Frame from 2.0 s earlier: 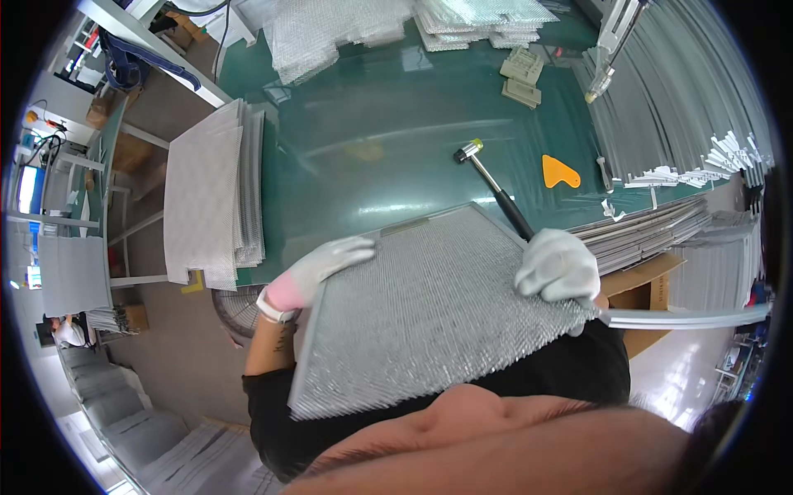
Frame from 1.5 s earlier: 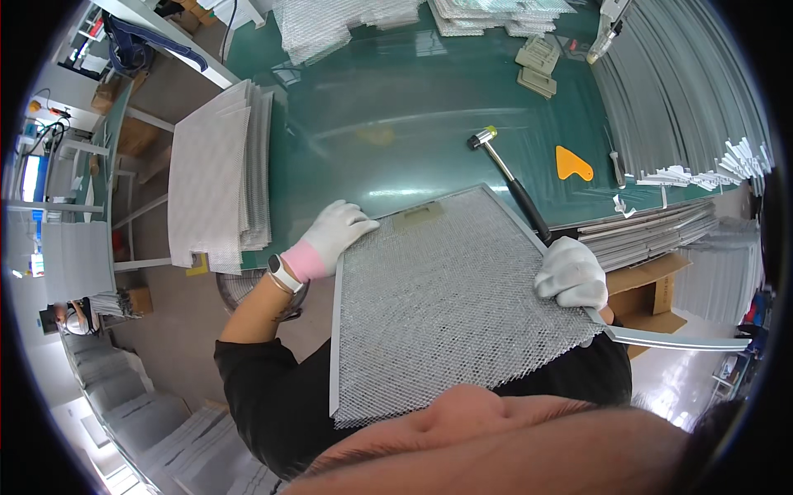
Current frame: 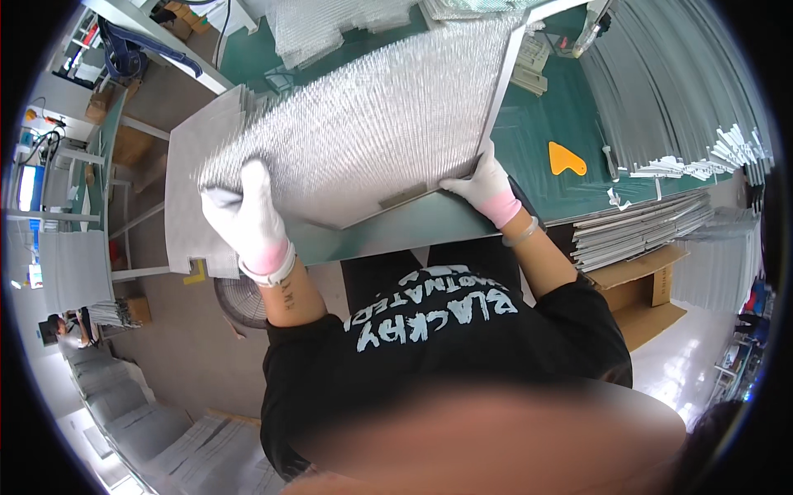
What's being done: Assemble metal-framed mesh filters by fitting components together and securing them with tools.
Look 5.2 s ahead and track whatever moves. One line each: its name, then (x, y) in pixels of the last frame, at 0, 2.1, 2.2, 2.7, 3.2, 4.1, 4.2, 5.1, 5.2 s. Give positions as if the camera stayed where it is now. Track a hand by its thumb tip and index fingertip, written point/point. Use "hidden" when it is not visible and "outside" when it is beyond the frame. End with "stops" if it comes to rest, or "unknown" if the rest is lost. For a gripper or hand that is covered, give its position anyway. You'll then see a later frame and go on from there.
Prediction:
metal-framed mesh filter: (378, 134) (444, 289) (443, 289) (389, 150) (377, 154) (388, 164) (387, 177) (375, 206) (374, 195)
left hand: (253, 156)/(239, 151) (350, 239)/(357, 221) (344, 234)/(345, 218) (358, 211)/(340, 209) (254, 163)/(250, 187) (261, 160)/(247, 136) (266, 169)/(252, 143) (271, 178)/(189, 191) (278, 167)/(205, 176)
right hand: (445, 182)/(476, 135) (549, 284)/(555, 263) (544, 277)/(552, 257) (512, 91)/(512, 91) (487, 79)/(490, 58) (517, 100)/(461, 70) (498, 115)/(448, 94) (405, 146)/(286, 168) (409, 132)/(308, 141)

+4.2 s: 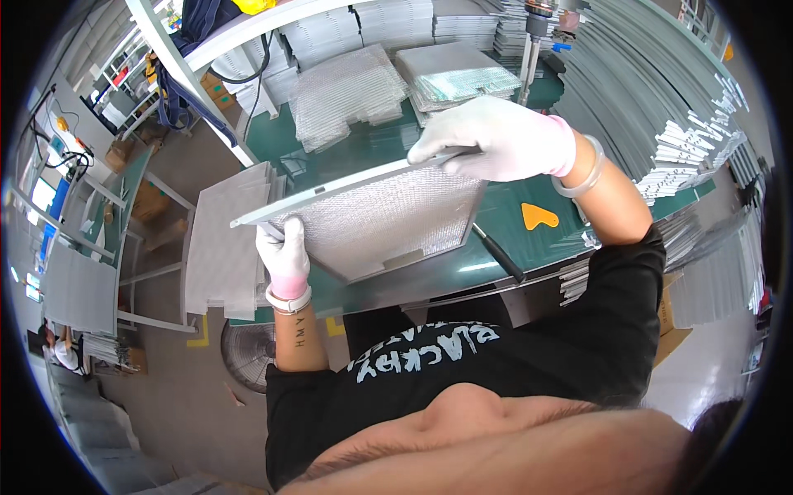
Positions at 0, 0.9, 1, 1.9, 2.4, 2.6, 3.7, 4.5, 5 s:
metal-framed mesh filter: (382, 220) (373, 232) (372, 229) (371, 240) (365, 240) (363, 242) (363, 227) (365, 236) (375, 245)
left hand: (292, 219)/(282, 198) (300, 218)/(237, 218) (304, 213)/(250, 210) (288, 224)/(269, 211) (300, 230)/(269, 212) (305, 233)/(270, 212) (291, 225)/(267, 211) (328, 220)/(291, 210) (318, 218)/(288, 211)
right hand: (449, 166)/(414, 154) (390, 189)/(319, 195) (394, 182)/(331, 186) (341, 202)/(319, 187) (336, 211)/(304, 200) (338, 215)/(296, 205) (397, 181)/(362, 168) (376, 190)/(365, 177) (336, 208)/(352, 195)

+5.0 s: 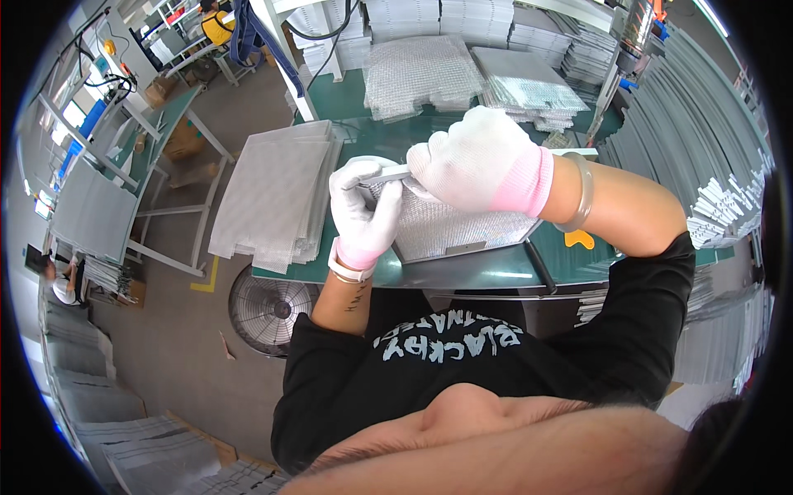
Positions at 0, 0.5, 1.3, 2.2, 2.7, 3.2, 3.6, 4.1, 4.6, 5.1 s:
metal-framed mesh filter: (452, 220) (446, 222) (433, 198) (426, 170) (446, 172) (455, 152) (453, 151) (454, 152) (441, 160) (444, 167)
black-handled mallet: (530, 250) (530, 250) (528, 242) (657, 159) (546, 230) stops
power screwdriver with screw feeder: (632, 40) (632, 40) (632, 40) (632, 40) (632, 40) (609, 73) (595, 65) (570, 62) (573, 77) (634, 103)
left hand: (396, 181)/(373, 167) (390, 190)/(374, 174) (508, 195)/(516, 193) (521, 166)/(516, 113) (544, 202)/(551, 171) (559, 165)/(547, 164) (556, 170)/(548, 161) (550, 176)/(549, 162) (551, 182)/(554, 166) (524, 220)/(517, 213)
right hand: (423, 176)/(443, 167) (453, 197)/(450, 170) (533, 259)/(539, 249) (634, 208)/(644, 159) (568, 211)/(579, 182) outside outside/(614, 2) (588, 21)/(570, 13) (607, 47)/(558, 8) (657, 17)/(646, 13)

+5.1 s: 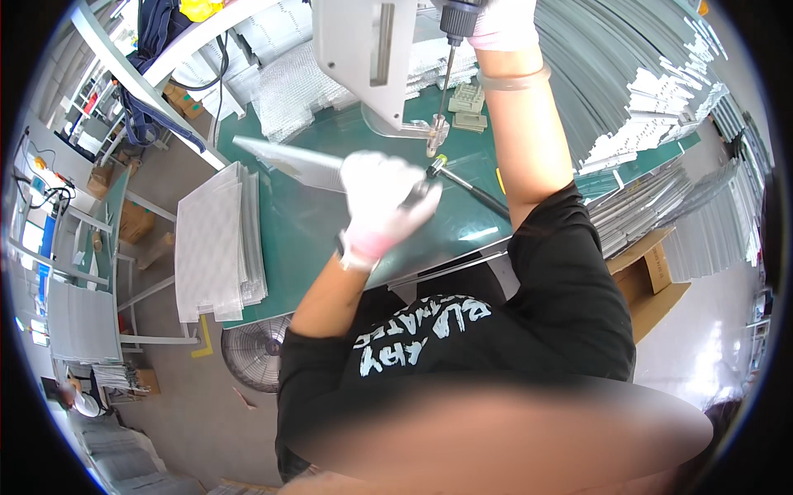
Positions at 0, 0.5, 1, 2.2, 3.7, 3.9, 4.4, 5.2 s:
metal-framed mesh filter: (328, 173) (379, 265) (414, 278) (442, 281) (363, 220) (342, 206) (346, 219) (326, 166)
black-handled mallet: (473, 191) (473, 191) (473, 191) (473, 191) (473, 191) (473, 191) (473, 191) (495, 173)
power screwdriver with screw feeder: (415, 25) (399, 58) (362, 125) (372, 193) hidden hidden (501, 31) (501, 31)
left hand: (431, 192)/(419, 188) (356, 307)/(350, 287) (389, 264)/(381, 256) (427, 278)/(419, 254) (331, 145)/(314, 143) (293, 148)/(279, 153) (297, 170)/(285, 170) (431, 185)/(411, 183)
right hand: outside outside (383, 74)/(376, 93) (384, 181)/(321, 153) unknown

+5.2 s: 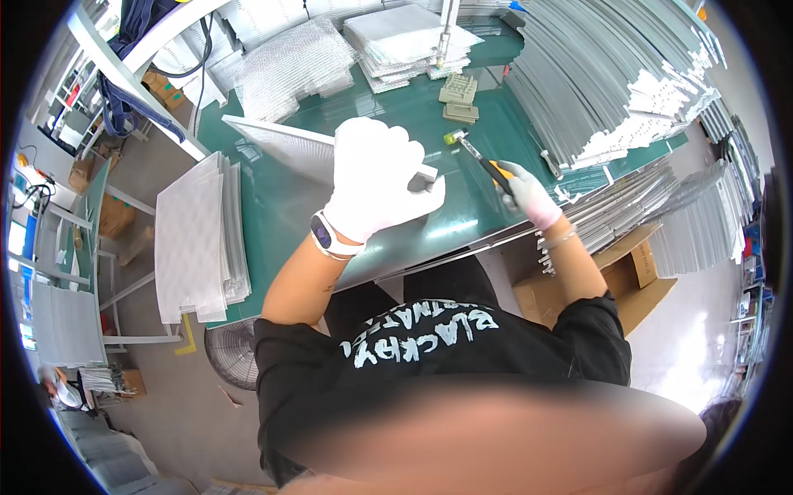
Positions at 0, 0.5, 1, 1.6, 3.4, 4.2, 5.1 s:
metal-framed mesh filter: (316, 155) (333, 146) (316, 141) (582, 77) hidden hidden hidden
black-handled mallet: (486, 165) (581, 108) (470, 184) (445, 188) stops
coarse notched mesh sheet: hidden hidden hidden hidden (281, 66) (275, 47) (269, 84)
left hand: (427, 176)/(407, 174) (445, 148)/(428, 99) (397, 198)/(380, 183) (214, 233)/(189, 198) (263, 108)/(228, 106) (217, 82)/(221, 73) (205, 141)/(201, 125)
right hand: (503, 183)/(497, 164) (607, 203)/(608, 155) (492, 221)/(488, 184) (695, 165)/(693, 154) (381, 210)/(367, 189) (388, 206)/(374, 184) (386, 201)/(371, 185)

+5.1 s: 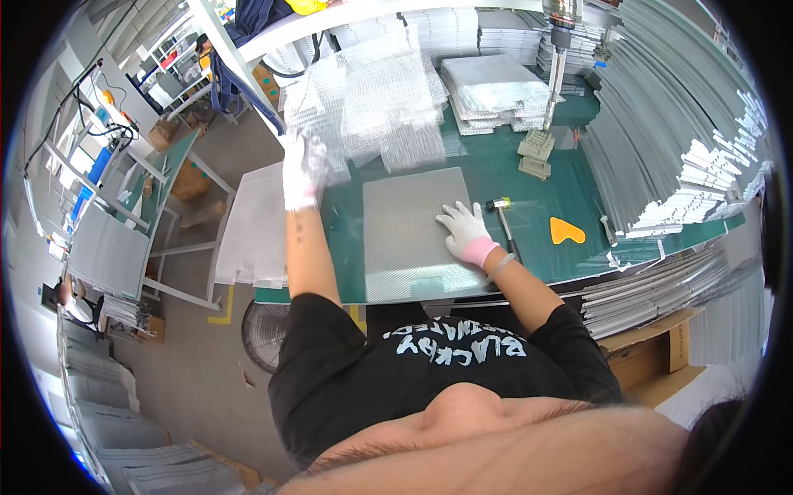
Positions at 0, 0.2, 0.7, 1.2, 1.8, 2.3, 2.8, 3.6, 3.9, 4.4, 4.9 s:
coarse notched mesh sheet: (368, 105) (407, 178) (416, 231) (419, 233) (419, 234) (420, 234) (421, 219) (424, 213) stops
coarse notched mesh sheet: hidden hidden (370, 127) (370, 127) (370, 127) (370, 127) (370, 127) (391, 90) stops
shiny notched mesh sheet: (493, 82) (493, 82) (493, 82) (493, 82) (493, 82) (493, 82) (493, 82) (490, 73) (501, 77) (424, 143) (404, 213)
left hand: (301, 140)/(300, 125) (338, 219)/(332, 195) (395, 278)/(360, 253) (394, 272)/(360, 251) (394, 275)/(359, 251) (395, 276)/(361, 252) (391, 258)/(375, 234) (346, 125)/(341, 114) (342, 131)/(324, 125) (432, 236)/(427, 201) (374, 280)/(339, 254)
right hand: (451, 235)/(441, 218) (479, 222)/(466, 205) (479, 249)/(486, 209) (476, 247)/(481, 213) (474, 251)/(476, 223) (476, 254)/(480, 227) (485, 126)/(500, 121) (531, 70)/(558, 65) (565, 103)/(585, 94) (458, 275)/(489, 209) (481, 267)/(484, 227)

